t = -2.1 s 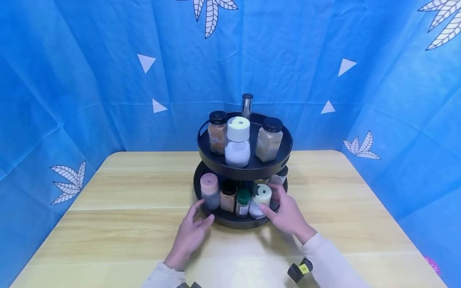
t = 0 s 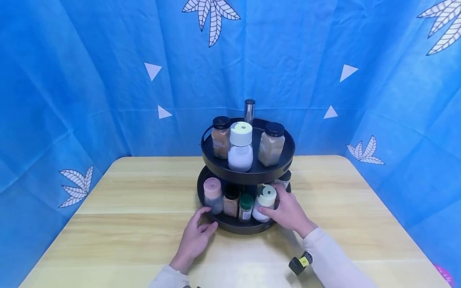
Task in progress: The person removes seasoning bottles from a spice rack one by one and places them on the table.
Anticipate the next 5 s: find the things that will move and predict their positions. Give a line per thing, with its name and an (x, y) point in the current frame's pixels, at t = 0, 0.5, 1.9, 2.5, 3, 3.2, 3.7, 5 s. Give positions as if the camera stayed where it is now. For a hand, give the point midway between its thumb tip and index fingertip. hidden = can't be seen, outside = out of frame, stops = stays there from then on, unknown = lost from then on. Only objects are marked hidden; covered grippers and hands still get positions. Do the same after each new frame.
white seasoning bottle with pale green cap: (264, 203) (266, 200) (271, 199) (275, 195) (279, 193) (281, 192) (284, 190) (293, 189)
right hand: (260, 198) (262, 194) (267, 192) (271, 188) (274, 186) (276, 186) (280, 184) (289, 183)

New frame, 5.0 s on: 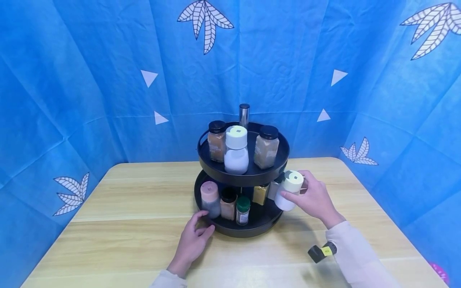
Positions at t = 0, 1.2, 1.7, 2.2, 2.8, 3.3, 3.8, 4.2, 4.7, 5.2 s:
white seasoning bottle with pale green cap: (289, 190) (297, 190) (300, 191) (302, 192) (303, 193) (305, 195) (305, 196) (305, 197) stops
right hand: (285, 185) (294, 184) (297, 184) (299, 186) (301, 187) (302, 187) (303, 189) (303, 190) stops

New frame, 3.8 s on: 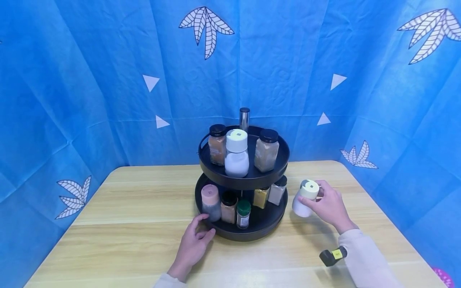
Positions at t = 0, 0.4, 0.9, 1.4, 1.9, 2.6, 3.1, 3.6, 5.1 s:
left hand: (209, 223) (209, 223) (209, 223) (209, 223) (209, 223) (208, 223) (209, 223) (209, 223) (227, 235)
right hand: (303, 192) (303, 193) (303, 194) (303, 196) (302, 197) (303, 197) (303, 197) (302, 198) (308, 183)

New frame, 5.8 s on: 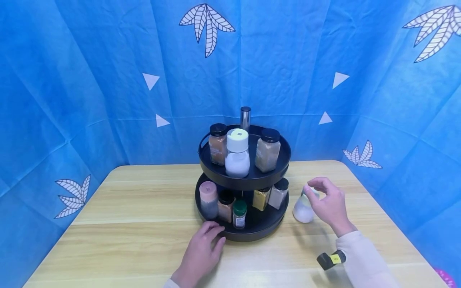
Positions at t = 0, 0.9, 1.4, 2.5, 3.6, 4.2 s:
gray spice jar with black lid: (278, 194) (278, 194) (278, 194) (273, 209) stops
left hand: (222, 235) (203, 223) (204, 221) (208, 225) stops
right hand: (306, 186) (300, 188) (292, 189) (272, 201) stops

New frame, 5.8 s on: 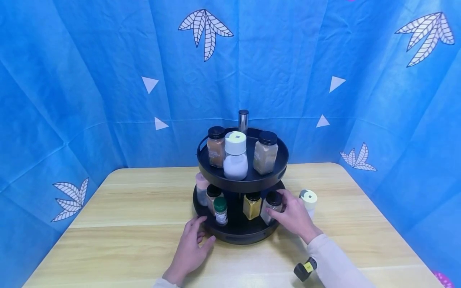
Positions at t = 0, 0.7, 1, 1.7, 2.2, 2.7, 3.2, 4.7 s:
gray spice jar with black lid: (272, 207) (272, 206) (273, 205) (275, 203) (276, 201) (277, 198) (279, 198) (287, 196)
right hand: (268, 202) (269, 201) (269, 200) (272, 197) (273, 195) (275, 192) (277, 191) (286, 189)

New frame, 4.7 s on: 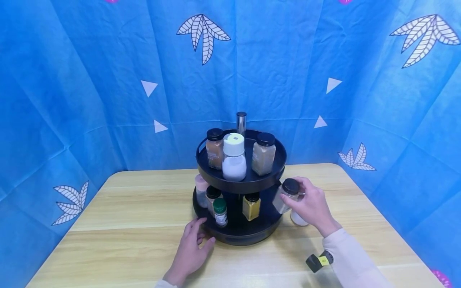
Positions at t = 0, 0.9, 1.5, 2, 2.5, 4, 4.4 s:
gray spice jar with black lid: (286, 196) (291, 198) (293, 202) (294, 203) (297, 204) (295, 210) (295, 213)
right hand: (285, 190) (290, 192) (292, 195) (293, 196) (296, 196) (294, 203) (293, 206)

